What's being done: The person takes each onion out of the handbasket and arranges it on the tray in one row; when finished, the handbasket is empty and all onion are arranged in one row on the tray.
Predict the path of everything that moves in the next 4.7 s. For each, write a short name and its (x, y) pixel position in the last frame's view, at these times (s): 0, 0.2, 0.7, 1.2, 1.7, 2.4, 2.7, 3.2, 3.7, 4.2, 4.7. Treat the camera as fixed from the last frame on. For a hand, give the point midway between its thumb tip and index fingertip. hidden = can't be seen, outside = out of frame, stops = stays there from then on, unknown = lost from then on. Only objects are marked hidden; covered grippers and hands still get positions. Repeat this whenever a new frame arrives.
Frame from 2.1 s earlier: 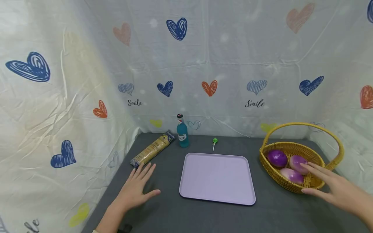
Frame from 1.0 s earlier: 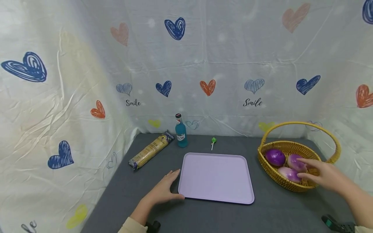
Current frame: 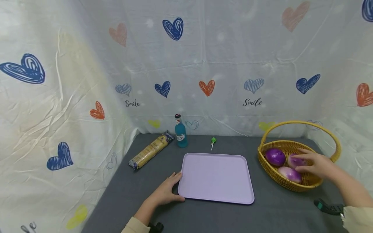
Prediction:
light purple and white onion: (296, 162) (296, 162) (297, 162) (297, 161) (297, 159) (292, 156) (290, 156) (287, 155) (283, 155) (278, 155) (274, 155)
right hand: (293, 165) (292, 164) (292, 165) (291, 164) (290, 160) (288, 158) (286, 158) (282, 158) (278, 158) (273, 157) (269, 158)

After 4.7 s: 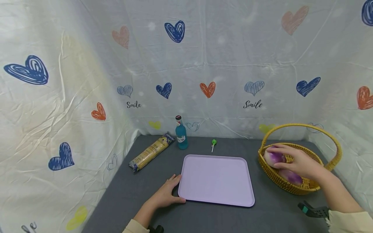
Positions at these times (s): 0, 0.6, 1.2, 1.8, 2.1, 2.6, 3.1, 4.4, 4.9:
light purple and white onion: (274, 157) (269, 156) (263, 156) (257, 157) (254, 158) (251, 157) (247, 158) (236, 162) (232, 164)
right hand: (270, 160) (265, 157) (260, 156) (253, 158) (251, 159) (248, 159) (244, 160) (233, 164) (228, 165)

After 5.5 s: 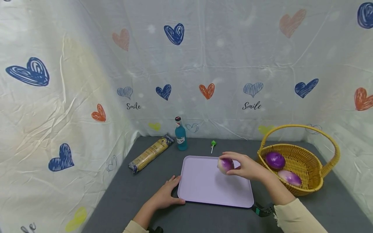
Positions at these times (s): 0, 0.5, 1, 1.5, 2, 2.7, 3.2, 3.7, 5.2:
light purple and white onion: (226, 165) (223, 165) (218, 165) (214, 166) (210, 166) (204, 166) (201, 167) (198, 169) (193, 172)
right hand: (222, 166) (219, 165) (216, 166) (210, 167) (207, 167) (201, 168) (197, 169) (194, 170) (189, 172)

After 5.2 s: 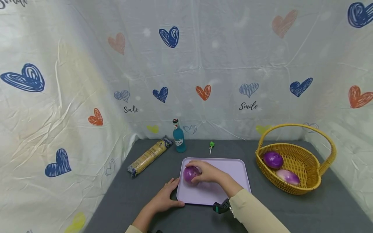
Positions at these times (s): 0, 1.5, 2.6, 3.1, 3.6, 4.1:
right hand: (188, 174) (199, 166) (216, 166) (225, 163) (231, 163) (239, 160)

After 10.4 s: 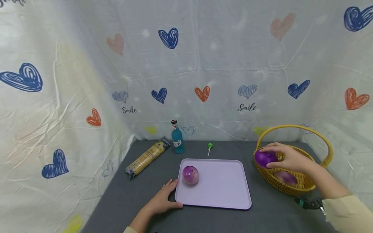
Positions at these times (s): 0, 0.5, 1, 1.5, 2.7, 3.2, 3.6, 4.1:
dark purple onion: (266, 158) (260, 159) (254, 159) (248, 161) (236, 162) (232, 164) (230, 166) (223, 167)
right hand: (262, 160) (256, 160) (250, 161) (245, 163) (233, 164) (229, 166) (226, 168) (220, 169)

